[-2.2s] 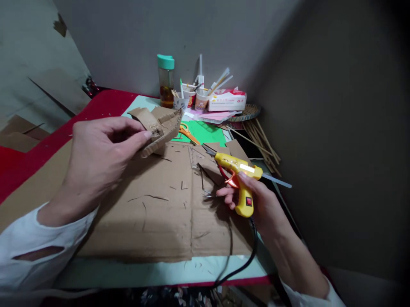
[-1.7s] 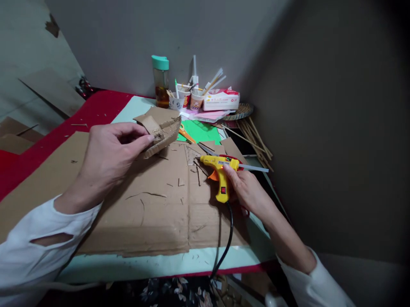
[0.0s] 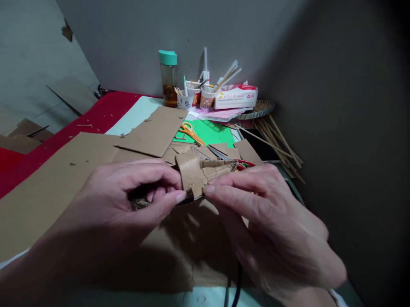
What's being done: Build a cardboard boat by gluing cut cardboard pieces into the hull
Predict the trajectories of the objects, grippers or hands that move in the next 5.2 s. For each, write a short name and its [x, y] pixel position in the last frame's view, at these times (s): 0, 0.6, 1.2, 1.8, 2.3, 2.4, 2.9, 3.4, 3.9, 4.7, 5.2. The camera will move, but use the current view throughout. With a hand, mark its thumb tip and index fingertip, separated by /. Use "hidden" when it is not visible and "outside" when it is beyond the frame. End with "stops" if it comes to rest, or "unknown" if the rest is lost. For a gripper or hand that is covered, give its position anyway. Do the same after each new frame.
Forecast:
cardboard boat hull: [191, 177] [188, 178] [186, 179] [187, 178] [184, 169] [182, 169] [187, 184] [194, 164] [198, 160] [191, 164] [191, 164]
small cardboard tab: [198, 190] [194, 191] [190, 192] [191, 193] [193, 183] [185, 181] [181, 208] [185, 182] [186, 168] [174, 168] [176, 169]
left hand: [179, 185]/[178, 198] [176, 187]/[178, 195] [175, 186]/[173, 196] [173, 186]/[173, 196] [178, 182]/[175, 193] [176, 181]/[174, 189] [169, 193]/[165, 210] [166, 159]/[174, 158] [177, 178]/[183, 169] [160, 172]/[177, 172] [156, 175]/[184, 171]
right hand: [220, 196]/[198, 197] [215, 197]/[198, 196] [215, 202]/[191, 197] [208, 202]/[193, 199] [216, 204]/[202, 182] [236, 191]/[228, 163] [223, 167]/[216, 158] [223, 164]/[218, 157] [226, 163]/[227, 157] [216, 175]/[218, 168] [215, 175]/[219, 169]

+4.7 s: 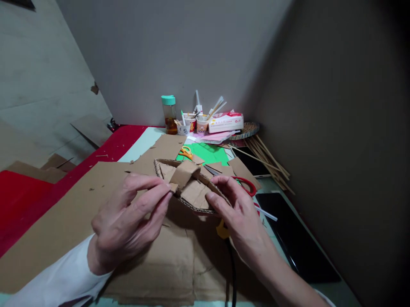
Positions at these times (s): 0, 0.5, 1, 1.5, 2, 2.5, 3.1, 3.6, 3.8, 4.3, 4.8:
cardboard boat hull: [186, 183] [186, 184] [188, 181] [187, 182] [185, 188] [188, 190] [189, 191] [189, 191] [186, 189] [175, 179] [162, 200]
small cardboard tab: [173, 188] [175, 188] [177, 184] [174, 188] [179, 195] [188, 203] [189, 202] [188, 201] [184, 192] [162, 179] [147, 195]
left hand: [163, 191]/[174, 190] [160, 193]/[179, 189] [169, 188]/[184, 179] [180, 189]/[178, 175] [182, 199]/[185, 191] [181, 204]/[189, 201] [180, 205]/[188, 202] [184, 203]/[189, 198] [185, 194]/[183, 192] [157, 164]/[162, 177] [152, 167]/[156, 180]
right hand: [206, 191]/[209, 185] [205, 191]/[210, 186] [205, 189]/[210, 186] [207, 186]/[211, 185] [208, 201]/[205, 188] [199, 217]/[186, 206] [198, 213]/[189, 206] [192, 213]/[192, 197] [217, 197]/[212, 186] [205, 189]/[203, 184] [184, 221]/[182, 213]

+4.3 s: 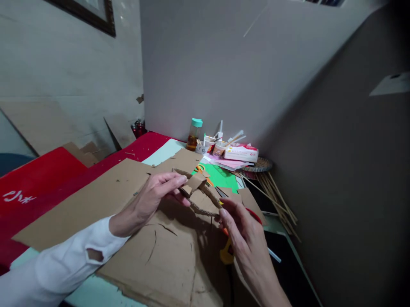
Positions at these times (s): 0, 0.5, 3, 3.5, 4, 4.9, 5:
cardboard boat hull: [197, 192] [178, 208] [196, 188] [189, 212] [190, 214] [188, 209] [188, 211]
small cardboard tab: [186, 189] [167, 199] [190, 197] [193, 231] [204, 225] [204, 211] [205, 212]
left hand: [189, 176]/[187, 187] [178, 176]/[176, 188] [152, 240]/[146, 260] [179, 197]/[183, 195] [193, 212]/[196, 205] [196, 211]/[192, 201] [197, 212]/[193, 203]
right hand: [221, 208]/[216, 203] [193, 233]/[192, 225] [231, 207]/[227, 206] [227, 209]/[223, 208] [231, 203]/[226, 193] [207, 219]/[208, 209] [208, 218]/[208, 210]

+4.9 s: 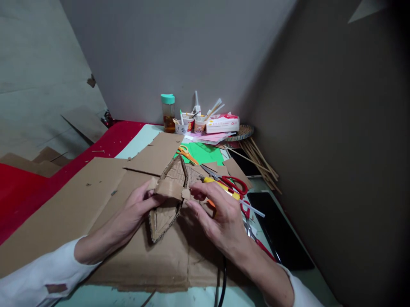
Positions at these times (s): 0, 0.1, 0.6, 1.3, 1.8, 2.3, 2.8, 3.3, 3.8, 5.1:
cardboard boat hull: [169, 196] [170, 197] [170, 197] [171, 198] [170, 199] [169, 201] [173, 212] [170, 223] [170, 224] [173, 221]
small cardboard tab: [186, 194] [186, 194] [187, 195] [187, 198] [186, 198] [187, 199] [191, 223] hidden hidden hidden
left hand: [176, 196]/[175, 186] [177, 197]/[175, 187] [176, 199]/[175, 186] [180, 198]/[172, 191] [175, 199]/[173, 190] [177, 199]/[177, 189] [175, 211]/[172, 203] [177, 211]/[175, 211] stops
right hand: [189, 201]/[188, 191] [190, 200]/[188, 193] [190, 202]/[187, 194] [191, 204]/[188, 202] [191, 203]/[187, 202] [194, 204]/[194, 189] [196, 197]/[194, 195] [188, 210]/[172, 208] [186, 211]/[170, 211] [184, 196]/[179, 195]

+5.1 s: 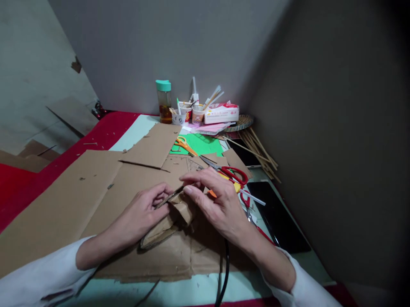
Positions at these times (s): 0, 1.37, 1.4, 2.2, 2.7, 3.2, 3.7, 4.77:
cardboard boat hull: [174, 213] [179, 218] [179, 218] [175, 214] [175, 217] [175, 216] [179, 217] [172, 187]
small cardboard tab: hidden [199, 230] [199, 229] [193, 223] [193, 226] [195, 225] [201, 225] [190, 184]
left hand: [180, 204]/[176, 203] [182, 214]/[177, 201] [183, 215]/[178, 202] [185, 220]/[186, 210] [184, 222]/[186, 214] [181, 214]/[185, 214] [188, 218]/[186, 220] [175, 199]/[180, 208]
right hand: [185, 188]/[180, 186] [198, 178]/[199, 189] [198, 178]/[202, 191] [192, 183]/[195, 189] [190, 184]/[188, 188] [185, 187]/[184, 188] [185, 188]/[183, 186] [199, 174]/[202, 182]

